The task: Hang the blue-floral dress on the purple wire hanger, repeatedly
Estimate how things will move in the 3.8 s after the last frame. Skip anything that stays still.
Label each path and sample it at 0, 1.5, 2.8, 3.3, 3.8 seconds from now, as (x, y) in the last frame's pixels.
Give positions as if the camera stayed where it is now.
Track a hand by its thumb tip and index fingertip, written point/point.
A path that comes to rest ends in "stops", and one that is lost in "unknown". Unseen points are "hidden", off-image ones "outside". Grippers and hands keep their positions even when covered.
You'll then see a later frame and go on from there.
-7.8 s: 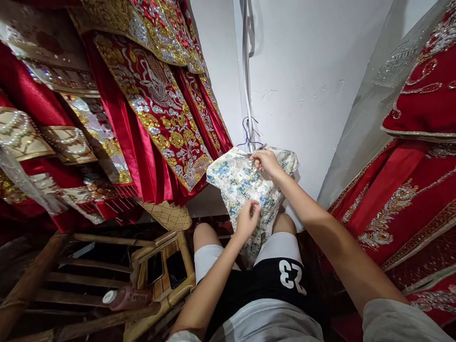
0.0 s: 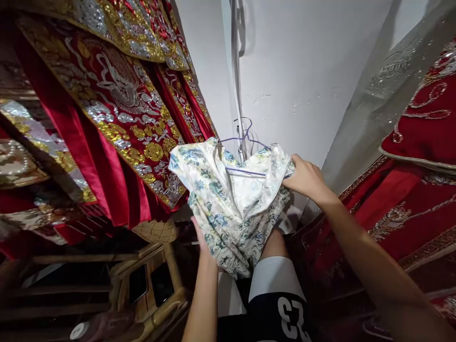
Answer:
blue-floral dress: (234, 204) (241, 203) (247, 204) (249, 246) (248, 240)
purple wire hanger: (241, 154) (238, 165) stops
left hand: (209, 212)/(226, 205) (252, 250)/(253, 259) unknown
right hand: (279, 178)/(284, 166) (256, 216)/(256, 227) (258, 229)/(261, 239) (258, 220)/(246, 232) (246, 230)/(245, 222)

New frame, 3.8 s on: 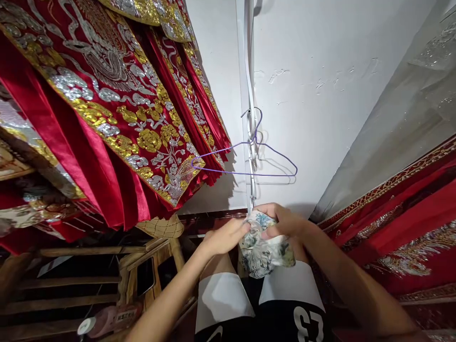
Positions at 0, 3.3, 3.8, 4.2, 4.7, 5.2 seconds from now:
blue-floral dress: (262, 247) (265, 248) (244, 198) (258, 206) (244, 203) (252, 198)
purple wire hanger: (249, 157) (246, 181) (249, 173) (251, 165) (255, 155) (255, 155)
left hand: (252, 227)/(259, 231) (249, 193)/(240, 173) unknown
right hand: (261, 236)/(258, 226) (287, 284)/(270, 249) (301, 255)/(291, 239) (272, 238)/(274, 238) (262, 234)/(262, 244) (252, 219)/(250, 227)

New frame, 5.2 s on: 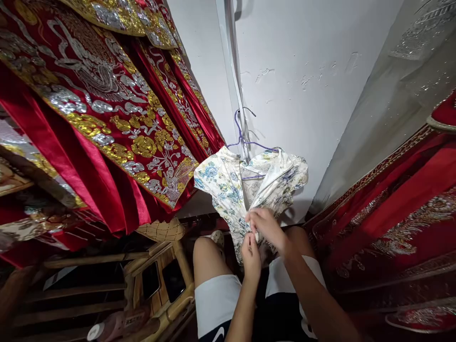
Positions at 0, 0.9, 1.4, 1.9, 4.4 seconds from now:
blue-floral dress: (249, 195) (250, 201) (254, 203) (281, 230) (255, 205)
left hand: (255, 236)/(260, 243) (234, 159)/(236, 163) unknown
right hand: (250, 215)/(248, 222) (253, 177)/(254, 184) (265, 229)/(274, 241) unknown

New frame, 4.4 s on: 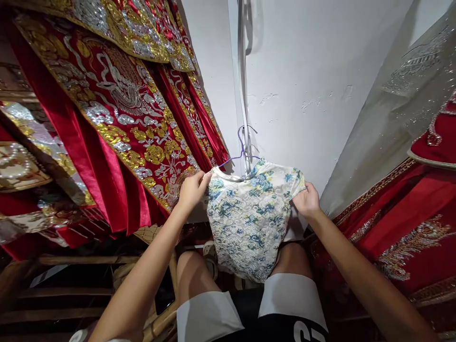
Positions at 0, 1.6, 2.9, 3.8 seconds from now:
blue-floral dress: (251, 217) (239, 201) (237, 214) (248, 214)
purple wire hanger: (244, 163) (255, 154) (246, 170) (246, 170)
left hand: (210, 174)/(206, 185) (206, 212)/(223, 207) (224, 241)/(214, 235) (263, 263)/(266, 270)
right hand: (302, 176)/(292, 173) (276, 180)/(285, 160) (256, 236)/(263, 251) (269, 208)/(272, 220)

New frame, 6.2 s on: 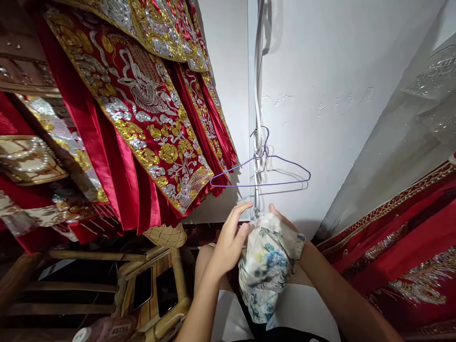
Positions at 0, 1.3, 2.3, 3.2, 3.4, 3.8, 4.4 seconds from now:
blue-floral dress: (268, 264) (260, 224) (274, 212) (272, 258) (234, 264) (248, 217) (245, 214)
left hand: (248, 224)/(257, 211) (225, 191)/(225, 195) (229, 171)/(230, 168) unknown
right hand: (257, 213)/(248, 221) (305, 203)/(292, 198) unknown

